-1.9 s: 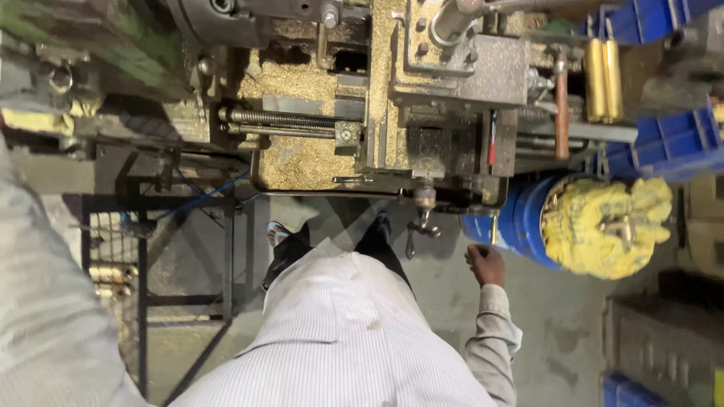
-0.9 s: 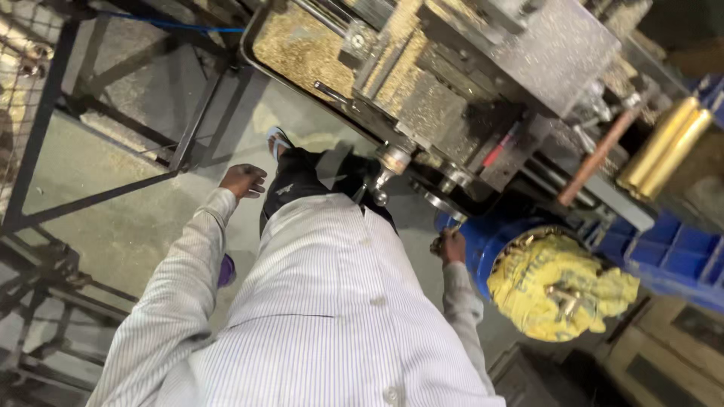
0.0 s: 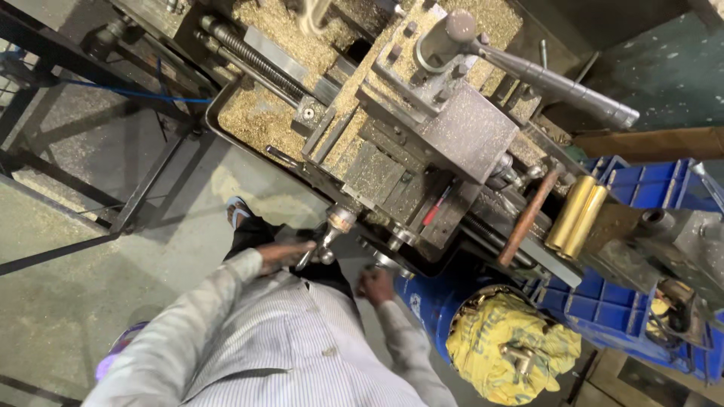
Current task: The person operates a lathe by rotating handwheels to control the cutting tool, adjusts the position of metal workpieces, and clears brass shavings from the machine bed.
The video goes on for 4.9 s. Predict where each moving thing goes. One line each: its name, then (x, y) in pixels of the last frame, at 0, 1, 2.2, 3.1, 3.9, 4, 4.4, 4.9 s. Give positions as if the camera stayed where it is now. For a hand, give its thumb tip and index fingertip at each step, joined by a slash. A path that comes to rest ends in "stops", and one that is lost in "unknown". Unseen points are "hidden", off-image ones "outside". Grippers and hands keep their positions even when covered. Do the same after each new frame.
chrome ball crank handle: (321, 249) (288, 241) (296, 238) (303, 235) (305, 233) (304, 232) (294, 226) (298, 230)
steel handwheel with brass handle: (385, 259) (358, 246) (365, 250) (362, 236) stops
left hand: (310, 243)/(313, 241) (309, 256)/(305, 258) (287, 220)/(281, 217) (317, 241)/(287, 215) (312, 242)/(308, 231) (311, 240)/(307, 221) (297, 238)/(293, 215) (290, 237)/(294, 228)
right hand: (362, 267)/(363, 273) (364, 258)/(374, 249) (369, 258)/(385, 262) (363, 245)/(381, 250) (366, 247)/(383, 253) (365, 247)/(381, 255) (374, 252)/(381, 244) (349, 241)/(366, 255)

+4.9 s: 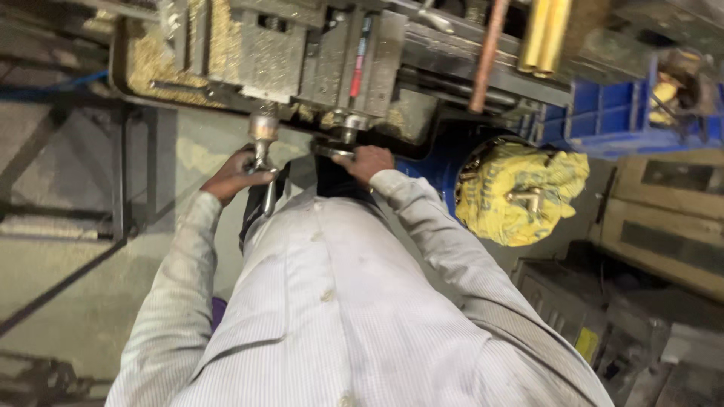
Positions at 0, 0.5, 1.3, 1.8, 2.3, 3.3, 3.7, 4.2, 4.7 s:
chrome ball crank handle: (264, 167) (244, 169) (254, 169) (253, 177) (252, 175) (252, 175) (252, 175) (252, 175) (232, 182)
steel handwheel with brass handle: (340, 150) (327, 151) (335, 156) (334, 161) (335, 163) (339, 157) (337, 155) (326, 153) (309, 160)
left hand: (268, 180)/(270, 169) (243, 166)/(248, 168) (257, 166)/(262, 169) (224, 161)/(243, 153) (335, 145)/(327, 153) (301, 160)/(304, 162) (230, 213)/(234, 211) (218, 185)/(225, 185) (224, 187)/(237, 192)
right hand: (334, 160)/(360, 167) (340, 162)/(356, 142) (345, 165)/(365, 155) (335, 169)/(359, 166) (329, 171)/(361, 170) (361, 168)/(364, 154) (351, 163)/(358, 151) (336, 162)/(355, 161) (306, 165)/(329, 168)

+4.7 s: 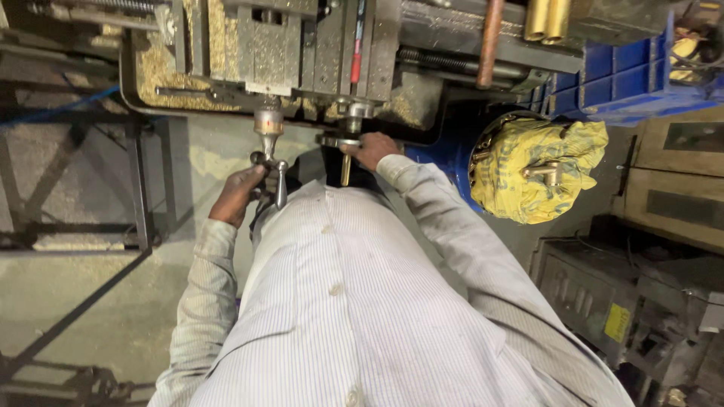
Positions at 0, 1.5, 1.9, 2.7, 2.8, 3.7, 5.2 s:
chrome ball crank handle: (270, 165) (297, 175) (295, 168) (289, 176) (289, 173) (288, 166) (279, 162)
steel handwheel with brass handle: (344, 142) (365, 141) (371, 147) (360, 157) (355, 152) (350, 149) (354, 140)
left hand: (262, 171)/(274, 176) (323, 178)/(337, 186) (284, 175)/(288, 164) (271, 180)/(275, 184) (307, 179)/(308, 182) (269, 171)/(267, 179) (277, 169)/(273, 156)
right hand: (341, 148)/(363, 151) (330, 138)/(335, 127) (358, 183)/(361, 176) (366, 162)/(368, 144) (369, 160)/(373, 143) (348, 157)/(374, 156) (340, 146)/(366, 152)

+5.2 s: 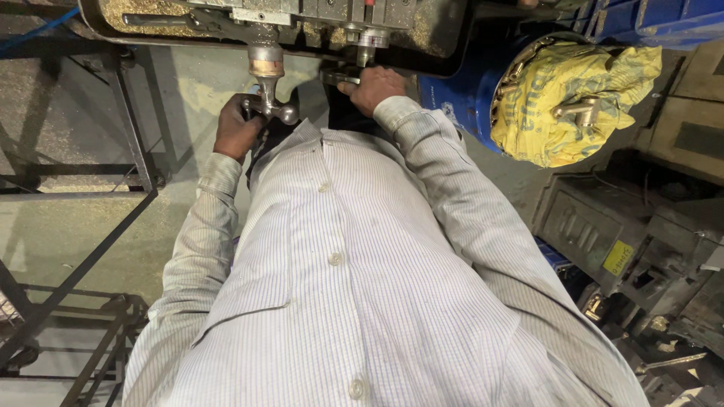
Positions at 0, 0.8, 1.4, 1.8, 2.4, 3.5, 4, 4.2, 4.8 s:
chrome ball crank handle: (267, 110) (280, 102) (275, 101) (289, 101) (288, 101) (270, 104) (271, 107) (271, 111) (255, 109)
steel handwheel with brass handle: (354, 79) (353, 78) (345, 76) (344, 75) (371, 72) (351, 71) (354, 70) (368, 79) (354, 77)
left hand: (266, 117)/(259, 102) (303, 112)/(305, 112) (264, 118)/(260, 124) (303, 113)/(300, 110) (273, 107)/(282, 89) (303, 99)/(258, 102) (305, 100)/(262, 103) (301, 104)/(259, 103) (287, 111)/(248, 106)
right hand: (338, 87)/(369, 93) (340, 85)/(370, 83) (335, 84)/(371, 82) (339, 86)/(372, 86) (365, 86)/(383, 80) (341, 79)/(376, 82) (358, 78)/(387, 81) (380, 88)/(399, 70) (369, 89)/(386, 82)

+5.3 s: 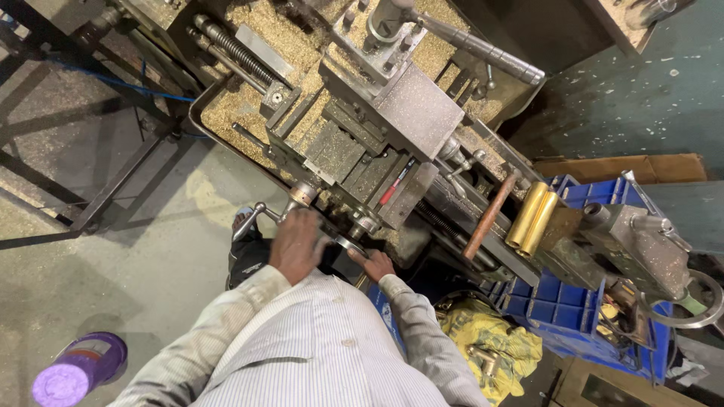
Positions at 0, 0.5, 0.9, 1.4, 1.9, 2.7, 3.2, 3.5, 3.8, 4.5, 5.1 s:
steel handwheel with brass handle: (345, 242) (345, 246) (336, 245) (338, 247) (344, 241) (345, 246) (334, 235) (333, 233) (337, 234) stops
left hand: (321, 234)/(308, 211) (348, 236)/(339, 243) (334, 230)/(317, 224) (332, 225)/(328, 230) (297, 229)/(292, 233) (193, 252)/(195, 254) (192, 242)/(195, 243) (193, 240)/(196, 242) (199, 236)/(200, 239) (253, 191)/(262, 202) (263, 198)/(276, 211)
right hand: (351, 252)/(363, 257) (341, 252)/(361, 264) (337, 252)/(357, 257) (354, 261)/(361, 252) (357, 259)/(362, 262) (350, 252)/(361, 259) (335, 244)/(350, 248) (333, 237)/(349, 248) stops

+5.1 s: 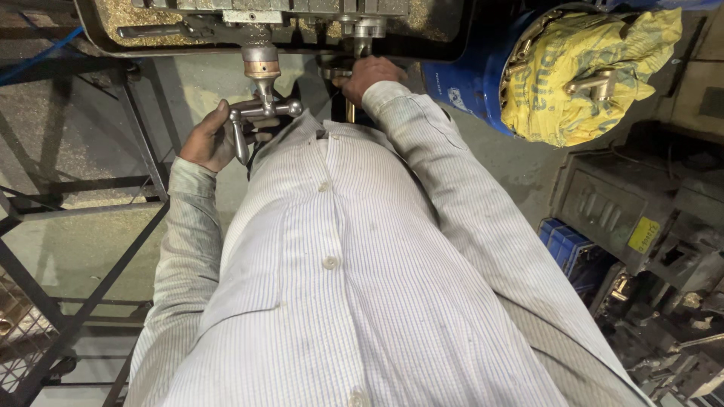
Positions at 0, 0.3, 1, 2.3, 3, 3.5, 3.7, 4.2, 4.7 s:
chrome ball crank handle: (264, 110) (266, 113) (281, 114) (278, 117) (257, 115) (255, 116) (255, 116) (256, 118) (277, 131)
steel handwheel with brass handle: (352, 72) (353, 73) (353, 77) (355, 77) (359, 74) (358, 78) (358, 81) (357, 81) (366, 98)
left hand: (224, 102)/(255, 102) (225, 104)/(256, 102) (252, 109)/(271, 99) (307, 130)/(271, 108) (275, 128)/(255, 104) (271, 129)/(261, 107) (272, 132)/(258, 106) (274, 133)/(258, 109) (296, 152)/(261, 122)
right hand: (339, 79)/(373, 79) (348, 78)/(381, 78) (334, 81)/(373, 89) (337, 85)/(374, 91) (399, 86)/(400, 72) (395, 83)/(390, 67) (395, 89)/(387, 69) (394, 88)/(386, 68) (399, 97)/(390, 79)

